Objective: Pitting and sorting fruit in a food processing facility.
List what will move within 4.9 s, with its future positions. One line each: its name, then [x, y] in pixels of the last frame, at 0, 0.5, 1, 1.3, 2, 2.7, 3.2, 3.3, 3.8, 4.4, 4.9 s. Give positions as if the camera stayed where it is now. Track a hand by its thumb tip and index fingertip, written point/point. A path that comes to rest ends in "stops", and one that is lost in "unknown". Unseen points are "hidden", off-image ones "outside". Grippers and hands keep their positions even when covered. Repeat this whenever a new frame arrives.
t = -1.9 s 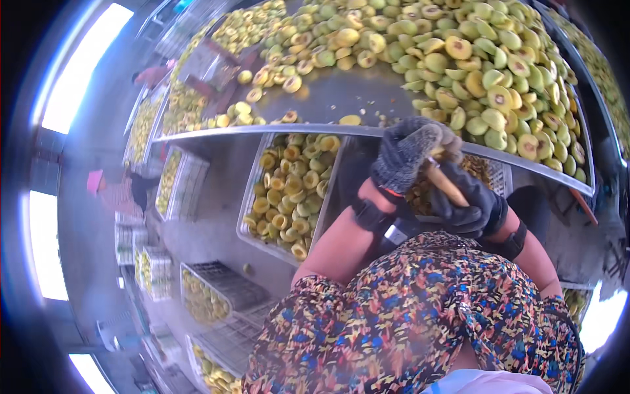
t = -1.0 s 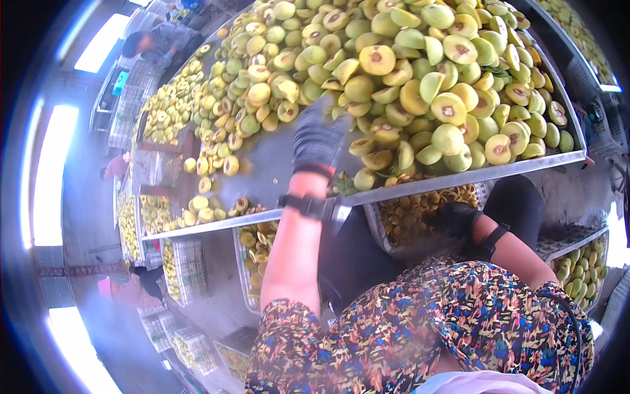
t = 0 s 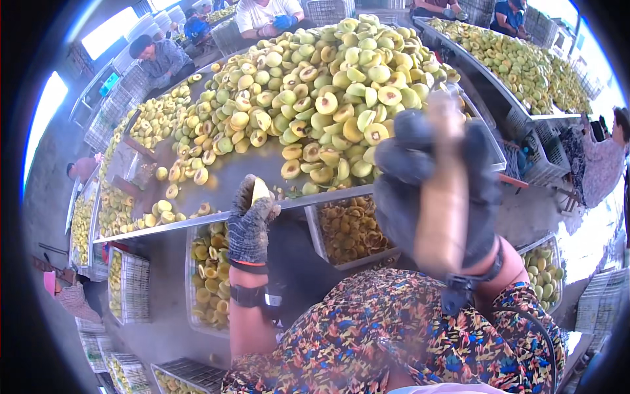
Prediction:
wooden-handled pitting knife: [442, 187] [559, 187] [572, 230] [594, 230] [585, 277] hidden hidden hidden hidden hidden hidden
yellow peach half: [260, 192] [277, 211] [285, 208] [284, 215] [270, 222] [254, 227] [246, 224] [241, 230] [236, 227] [234, 229] [233, 231]
left hand: [264, 197]/[254, 178] [268, 212]/[283, 188] [281, 206]/[288, 185] [276, 215]/[285, 192] [261, 226]/[270, 200] [245, 227]/[254, 204] [234, 224]/[247, 201] [230, 226]/[244, 207] [224, 226]/[236, 207] [221, 219]/[232, 203] [222, 231]/[229, 214]

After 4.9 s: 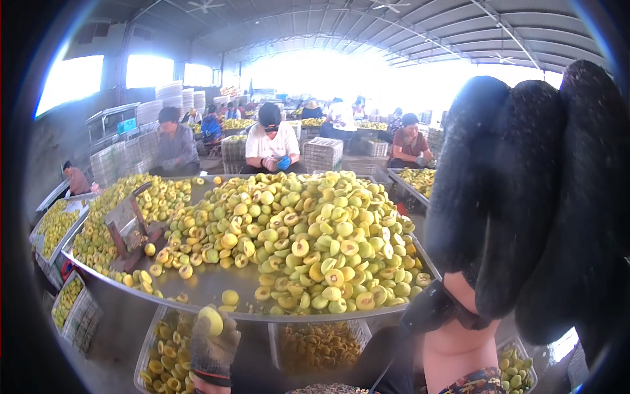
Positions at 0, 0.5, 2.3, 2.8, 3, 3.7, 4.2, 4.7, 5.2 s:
wooden-handled pitting knife: hidden [554, 211] [353, 305] [307, 319] [310, 322] [312, 345] [311, 346] hidden hidden
yellow peach half: [210, 320] [244, 317] [318, 287] [293, 309] [296, 309] [298, 315] [299, 324] [217, 325] hidden
left hand: [202, 317]/[210, 308] [239, 317]/[242, 306] [310, 294]/[315, 284] [276, 297]/[291, 288] [292, 307]/[296, 294] [298, 306]/[298, 298] [289, 311]/[303, 310] [195, 311]/[209, 310] [178, 305]/[174, 300]
right hand: [585, 172]/[544, 62] [549, 230]/[520, 64] [356, 314]/[350, 311] [307, 327]/[307, 327] [309, 330]/[312, 327] [305, 344]/[300, 351] [316, 348]/[301, 351] [328, 363]/[318, 352] [333, 372]/[330, 362]

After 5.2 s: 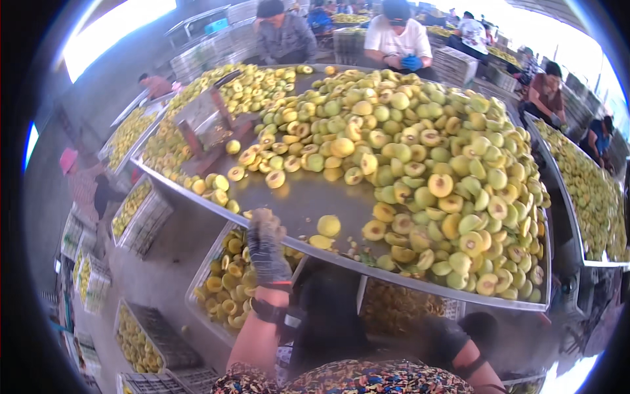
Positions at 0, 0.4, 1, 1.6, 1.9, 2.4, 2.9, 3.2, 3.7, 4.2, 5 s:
wooden-handled pitting knife: hidden hidden [417, 288] hidden hidden hidden [405, 331] [411, 317] [419, 299] hidden hidden
yellow peach half: hidden hidden [395, 269] [401, 285] [401, 287] [401, 290] [413, 299] [399, 286] [410, 303] [243, 275] hidden
left hand: [259, 225]/[256, 216] [417, 238]/[408, 217] [377, 251]/[395, 245] [387, 271]/[391, 263] [403, 288]/[403, 275] [405, 285]/[411, 268] [396, 289]/[413, 283] [400, 286]/[408, 255] [414, 309]/[420, 277] [238, 268]/[237, 264] [314, 226]/[311, 215]
right hand: [413, 346]/[415, 332] [428, 354]/[428, 336] [414, 300]/[406, 303] [394, 333]/[381, 332] [399, 344]/[392, 333] [414, 343]/[391, 323] [389, 349]/[390, 313] [422, 322]/[426, 317] [418, 323]/[422, 317] [408, 325]/[407, 317] [405, 324]/[415, 327]

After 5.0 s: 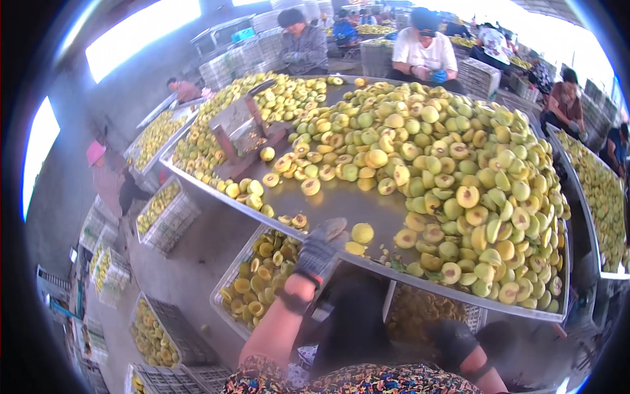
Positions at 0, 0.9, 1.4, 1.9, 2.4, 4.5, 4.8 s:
wooden-handled pitting knife: hidden [437, 306] [430, 315] [420, 335] [425, 343] [431, 295] [414, 311]
yellow peach half: [362, 232] [419, 293] [428, 313] [427, 316] [433, 325] hidden hidden
yellow peach half: [405, 238] [405, 238] [405, 238] [405, 238] [405, 238] [418, 281] [413, 301]
left hand: [341, 234]/[339, 223] [427, 283]/[428, 263] [411, 287]/[429, 271] [416, 286]/[433, 280] [433, 309]/[442, 298] [424, 281]/[423, 256] [394, 273]/[415, 270]
right hand: [426, 330]/[435, 334] [437, 314]/[430, 311] [427, 326]/[409, 333] [403, 357]/[409, 320] [410, 369]/[405, 341] [430, 304]/[422, 300] [409, 329]/[409, 320]

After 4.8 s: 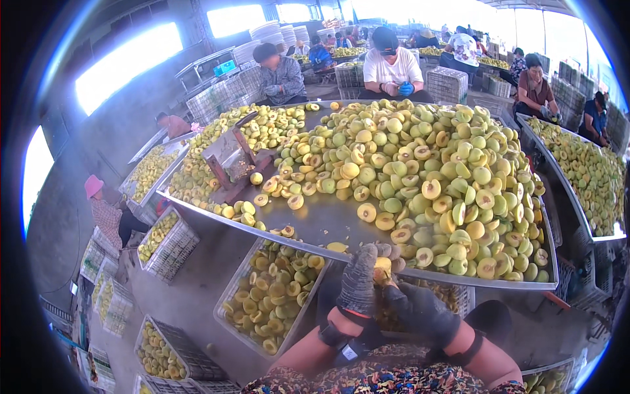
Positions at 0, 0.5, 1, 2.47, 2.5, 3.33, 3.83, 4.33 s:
wooden-handled pitting knife: [391, 285] [389, 304] hidden [386, 288] [387, 290] [392, 286] [407, 306] hidden
yellow peach half: [401, 235] [401, 235] [401, 235] [371, 276] [374, 278] [395, 271] [400, 283] hidden
left hand: [366, 249]/[385, 248] [352, 254]/[372, 254] [318, 241]/[313, 233] [375, 266]/[384, 256] [386, 271]/[388, 258] [393, 254]/[400, 256] [395, 283]/[408, 274] [270, 310]/[264, 303]
right hand: [387, 299]/[390, 295] [387, 299]/[370, 321] [419, 322]/[415, 317] [383, 301]/[396, 298] [384, 302]/[397, 298] [387, 337]/[382, 301] [415, 301]/[404, 318] [434, 318]/[445, 319]

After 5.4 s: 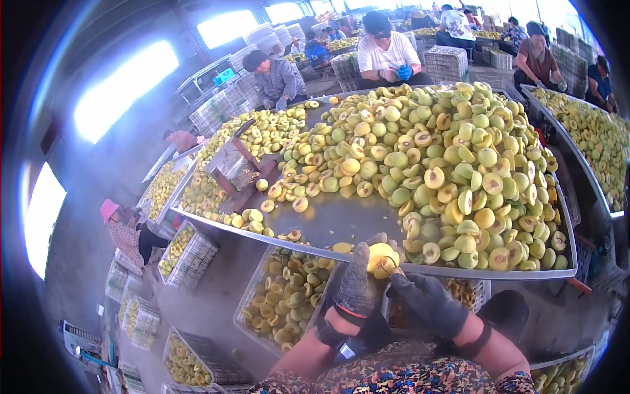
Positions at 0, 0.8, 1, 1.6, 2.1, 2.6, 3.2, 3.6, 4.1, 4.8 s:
wooden-handled pitting knife: [397, 273] [396, 307] hidden hidden hidden [393, 281] [390, 315] [409, 308] hidden hidden
yellow peach half: [382, 259] [355, 271] hidden hidden hidden hidden hidden hidden hidden hidden
yellow peach half: hidden hidden hidden hidden hidden [378, 269] [381, 283] [393, 276] hidden hidden
left hand: [363, 246]/[384, 241] [331, 261]/[344, 253] [289, 301]/[288, 293] [402, 205]/[399, 189] [370, 240]/[368, 224] [369, 260]/[387, 252] [368, 261]/[381, 261] [370, 253]/[395, 255] [268, 309]/[265, 306] [357, 234]/[349, 224]
right hand: [398, 283]/[392, 294] [400, 296]/[388, 320] [429, 324]/[426, 314] [428, 310]/[428, 312] [427, 309]/[426, 306] [392, 289]/[387, 288] [390, 312]/[380, 324] [398, 322]/[387, 303] [446, 317]/[453, 315] [430, 322]/[434, 311]

